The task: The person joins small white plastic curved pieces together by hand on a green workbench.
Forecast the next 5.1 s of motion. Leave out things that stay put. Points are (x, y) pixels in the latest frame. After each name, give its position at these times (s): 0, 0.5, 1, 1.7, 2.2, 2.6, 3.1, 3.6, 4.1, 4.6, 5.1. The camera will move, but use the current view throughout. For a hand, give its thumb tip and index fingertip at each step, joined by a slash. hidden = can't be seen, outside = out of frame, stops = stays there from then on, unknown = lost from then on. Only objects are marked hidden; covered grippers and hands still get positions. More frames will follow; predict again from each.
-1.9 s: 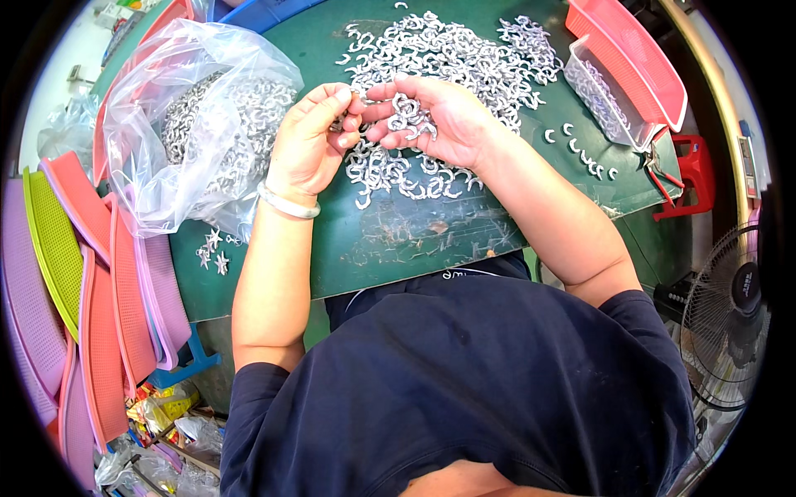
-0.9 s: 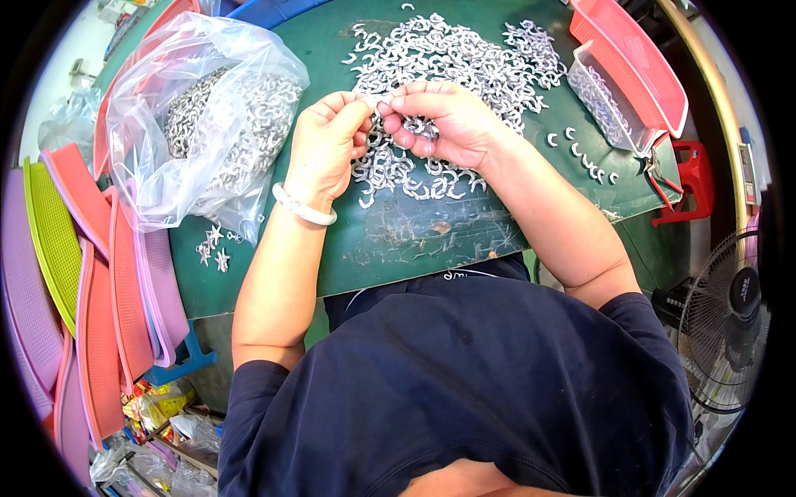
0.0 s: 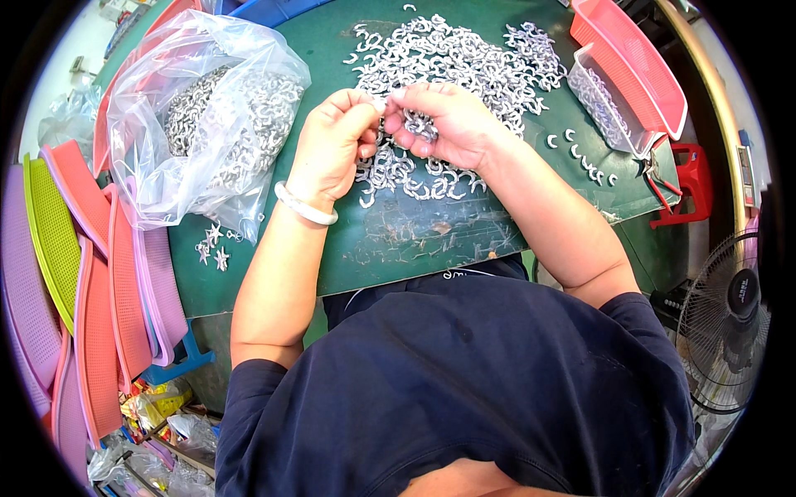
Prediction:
small bunch of white curved plastic pieces: hidden hidden hidden (348, 131) (358, 124) (365, 118) (363, 115) (362, 122) (361, 129) (363, 132) (355, 138)
left hand: (374, 103)/(375, 109) (389, 123)/(392, 100) (369, 99)/(371, 106) (360, 103)/(378, 99) (381, 106)/(387, 110) (403, 110)/(403, 112) (397, 111)/(400, 107) (393, 106)/(398, 109) (373, 99)/(382, 96) (390, 129)/(389, 120) (367, 106)/(374, 109)
right hand: (398, 96)/(388, 107) (403, 79)/(385, 108) (401, 78)/(379, 111) (403, 75)/(371, 108) (410, 66)/(378, 108) (408, 68)/(383, 111) (410, 62)/(380, 112) (406, 66)/(381, 115) (409, 65)/(383, 116) (408, 66)/(379, 111) (415, 60)/(379, 102)

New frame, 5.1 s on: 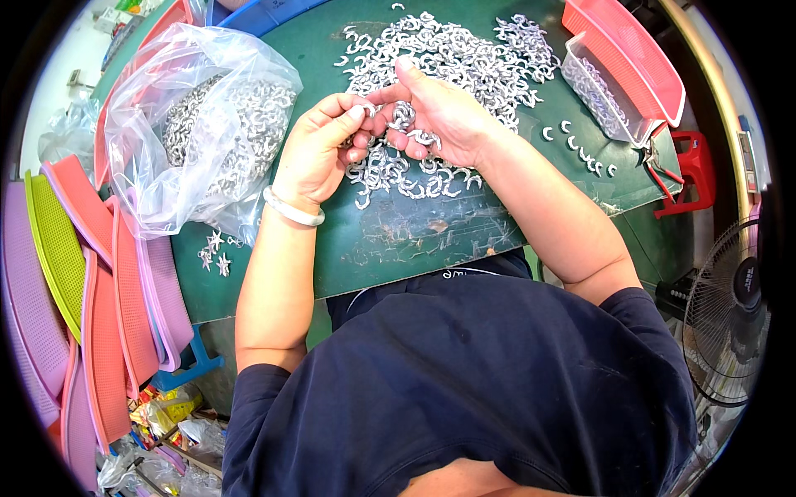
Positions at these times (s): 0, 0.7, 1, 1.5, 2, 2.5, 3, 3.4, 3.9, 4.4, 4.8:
handful of white curved plastic pieces: (408, 123) (409, 129) (407, 126) (412, 129) (409, 124) (412, 120) (419, 135) (405, 116) (409, 103) (402, 100) (397, 110)
small bunch of white curved plastic pieces: (347, 140) (344, 134) (343, 131) (346, 132) (354, 129) (349, 131) (384, 133) (330, 134) (193, 153) hidden hidden
left hand: (357, 107)/(365, 110) (394, 115)/(394, 117) (350, 97)/(360, 108) (347, 101)/(359, 108) (387, 133)/(393, 115) (356, 105)/(364, 107) (416, 141)/(415, 137) (382, 99)/(384, 105) (180, 100)/(201, 96) (195, 77)/(182, 61) (374, 114)/(387, 98)
right hand: (403, 59)/(370, 103) (395, 68)/(370, 112) (396, 65)/(370, 110) (383, 97)/(377, 109) (393, 72)/(377, 108) (399, 64)/(378, 105) (393, 70)/(373, 109) (400, 61)/(382, 101) (406, 97)/(378, 88) (400, 115)/(368, 72) (398, 130)/(368, 70)

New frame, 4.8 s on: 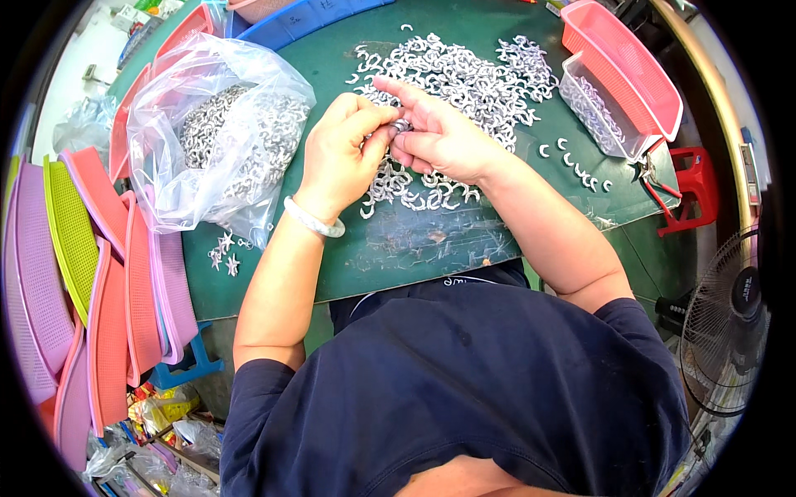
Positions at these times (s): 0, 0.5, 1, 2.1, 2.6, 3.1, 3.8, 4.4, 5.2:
left hand: (380, 130)/(393, 116) (377, 128)/(372, 110) (403, 134)/(398, 139) (372, 123)/(370, 122) (374, 122)/(378, 116) (377, 122)/(382, 114) stops
right hand: (402, 146)/(377, 89) (405, 143)/(385, 73) (402, 140)/(378, 73) (389, 129)/(386, 123) (391, 130)/(395, 124) stops

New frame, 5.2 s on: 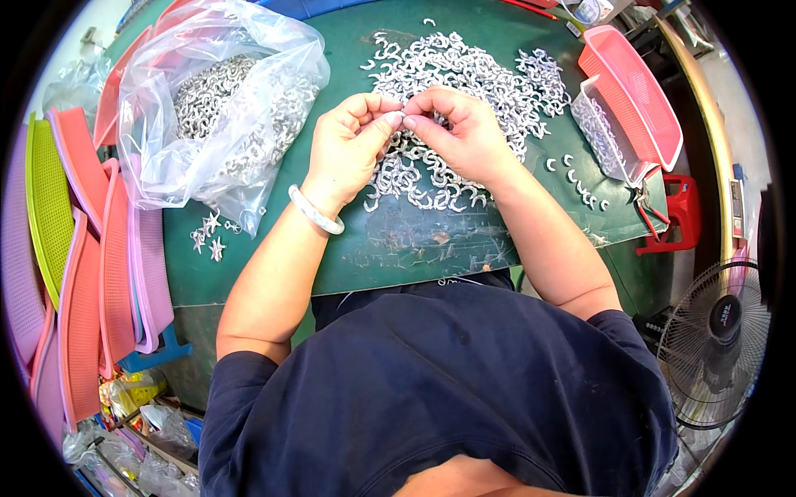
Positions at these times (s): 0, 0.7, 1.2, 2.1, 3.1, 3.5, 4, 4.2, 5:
white curved plastic piece: (402, 113) (400, 118) (400, 119) (402, 113) (404, 110) (402, 110) (414, 131) hidden hidden
left hand: (398, 117)/(400, 110) (401, 117)/(404, 109) (399, 117)/(403, 110) (395, 115)/(401, 106) (399, 122)/(399, 114) (395, 120)/(395, 117) (419, 134)/(415, 117) (430, 145)/(427, 131) (406, 123)/(408, 127)
right hand: (410, 123)/(412, 116) (411, 123)/(409, 117) (411, 124)/(406, 118) (410, 121)/(408, 115) (412, 118)/(407, 105) (424, 100)/(407, 101) (467, 69)/(421, 85) (464, 70)/(415, 87) (456, 75)/(419, 83)

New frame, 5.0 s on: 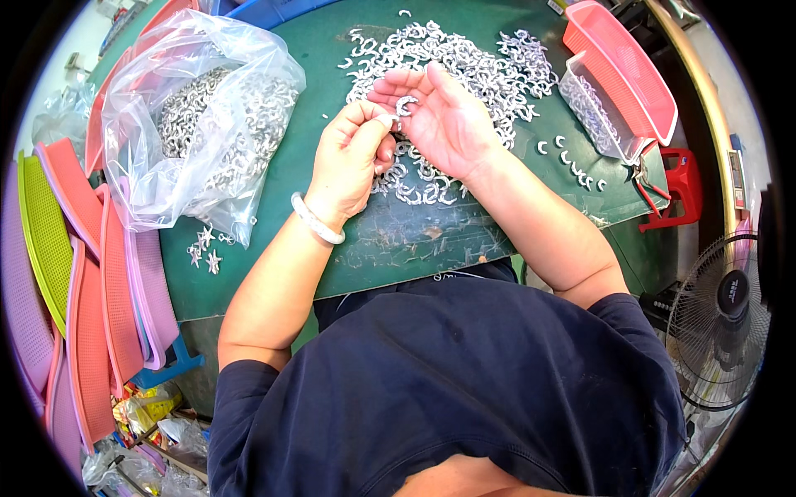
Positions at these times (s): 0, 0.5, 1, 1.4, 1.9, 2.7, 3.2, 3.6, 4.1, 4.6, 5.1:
small bunch of white curved plastic pieces: hidden hidden (373, 149) (372, 146) (376, 140) (368, 147) (371, 148) (370, 147) (351, 146) hidden hidden
white curved plastic piece: hidden hidden (386, 108) (379, 109) (357, 105) (378, 107) (378, 112) (381, 112) hidden hidden hidden
left hand: (386, 119)/(389, 123) (402, 116)/(392, 115) (377, 105)/(383, 111) (373, 105)/(380, 111) (358, 98)/(375, 94) (364, 107)/(384, 124) (364, 111)/(383, 129) (367, 112)/(384, 128) (357, 116)/(378, 105) (185, 44)/(228, 19) (175, 55)/(178, 43)
right hand: (434, 64)/(396, 77) (405, 100)/(386, 67) (404, 103)/(387, 54) (406, 100)/(394, 43) (392, 127)/(371, 59) (392, 114)/(389, 105) (387, 121)/(391, 110) (389, 122)/(395, 115) (540, 44)/(542, 39) (500, 133)/(496, 91) (468, 143)/(435, 117)

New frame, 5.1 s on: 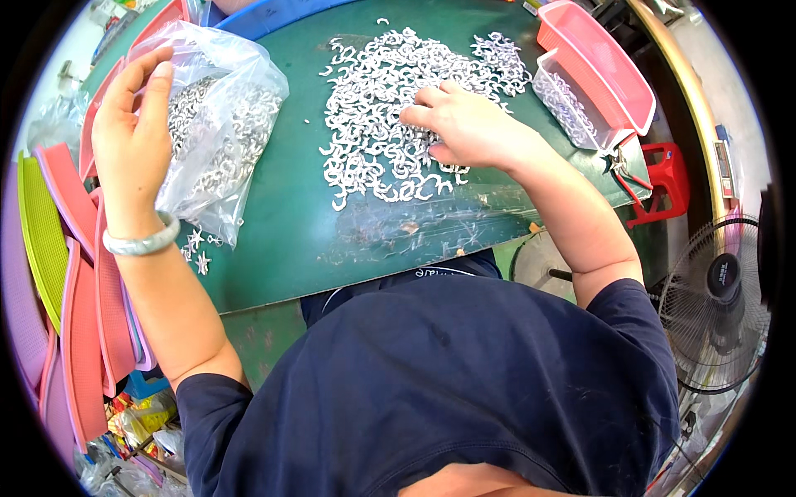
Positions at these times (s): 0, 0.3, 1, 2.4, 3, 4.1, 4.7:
handful of white curved plastic pieces: hidden hidden (421, 98) (371, 121) (369, 119) (373, 124) (379, 125)
left hand: (165, 66)/(167, 55) (279, 98)/(290, 83) (355, 113)/(367, 110) (350, 127)/(350, 109) (349, 123)/(349, 121) (342, 115)/(344, 111) (356, 127)/(355, 118)
right hand: (442, 142)/(409, 118) (438, 131)/(414, 114) (411, 82)/(411, 82) (379, 126)/(355, 101) (371, 128)/(351, 101) (365, 116)/(356, 109) (369, 111)/(363, 104)

